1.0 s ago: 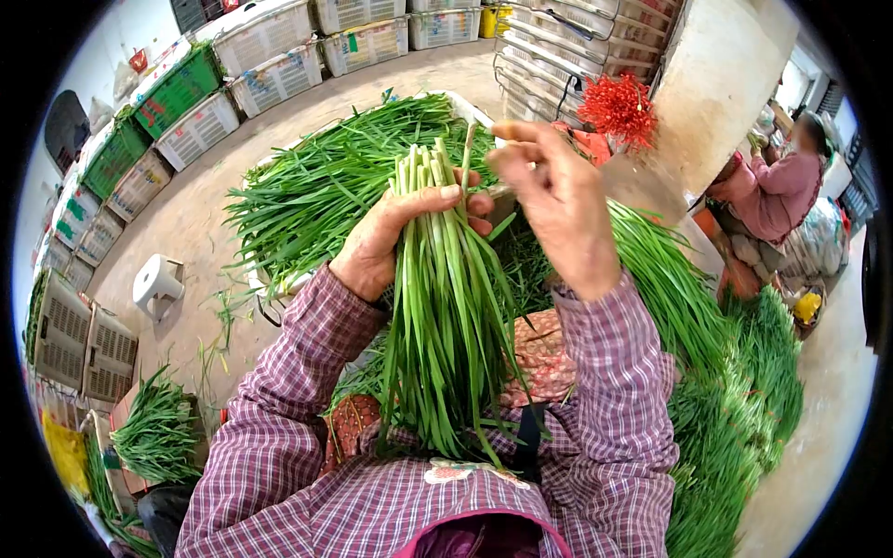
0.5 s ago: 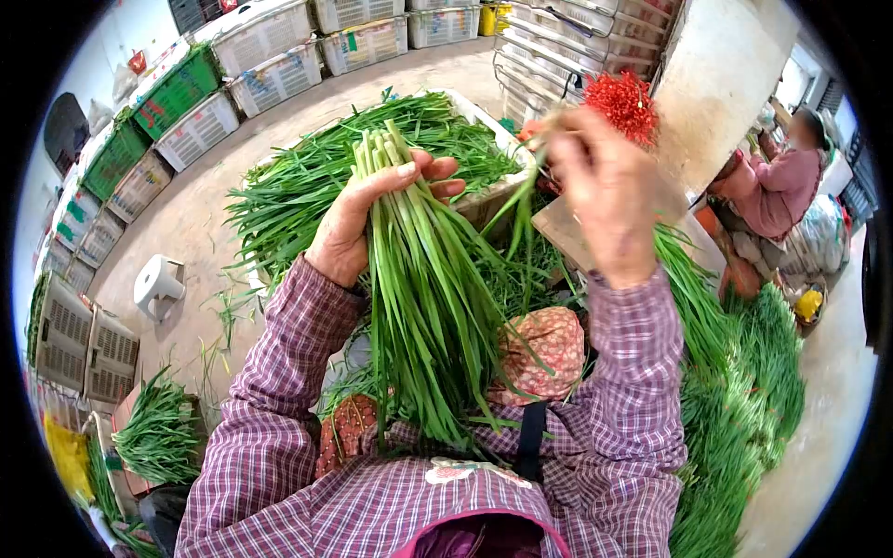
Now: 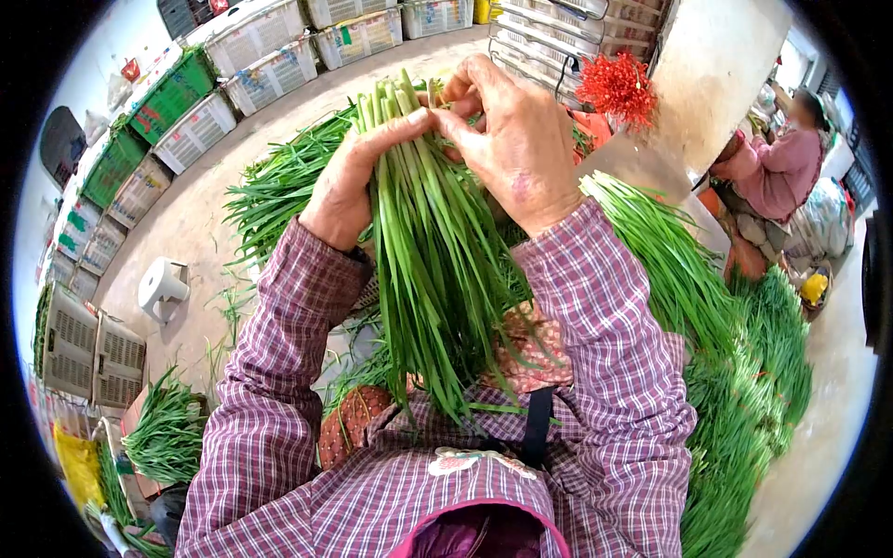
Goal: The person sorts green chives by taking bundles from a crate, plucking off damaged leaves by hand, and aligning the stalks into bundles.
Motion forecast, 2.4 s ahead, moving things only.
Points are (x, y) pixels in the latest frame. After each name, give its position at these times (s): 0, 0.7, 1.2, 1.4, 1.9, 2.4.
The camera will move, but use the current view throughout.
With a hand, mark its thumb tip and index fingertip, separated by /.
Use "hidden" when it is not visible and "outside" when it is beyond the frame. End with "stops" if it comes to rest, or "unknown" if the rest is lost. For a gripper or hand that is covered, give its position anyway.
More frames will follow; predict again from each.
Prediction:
bunch of green chives: (426, 237) (453, 166) (508, 315) (505, 321) (495, 316) (502, 320)
left hand: (419, 116)/(437, 111) (486, 199)/(499, 153) (591, 440)/(592, 430) (589, 438)/(591, 428) (583, 439)/(596, 422) (585, 439)/(588, 426)
right hand: (440, 119)/(461, 95) (585, 256)/(581, 248) (618, 299)/(613, 290) (597, 293)/(594, 288) (531, 319)/(537, 311) (546, 229)/(548, 227)

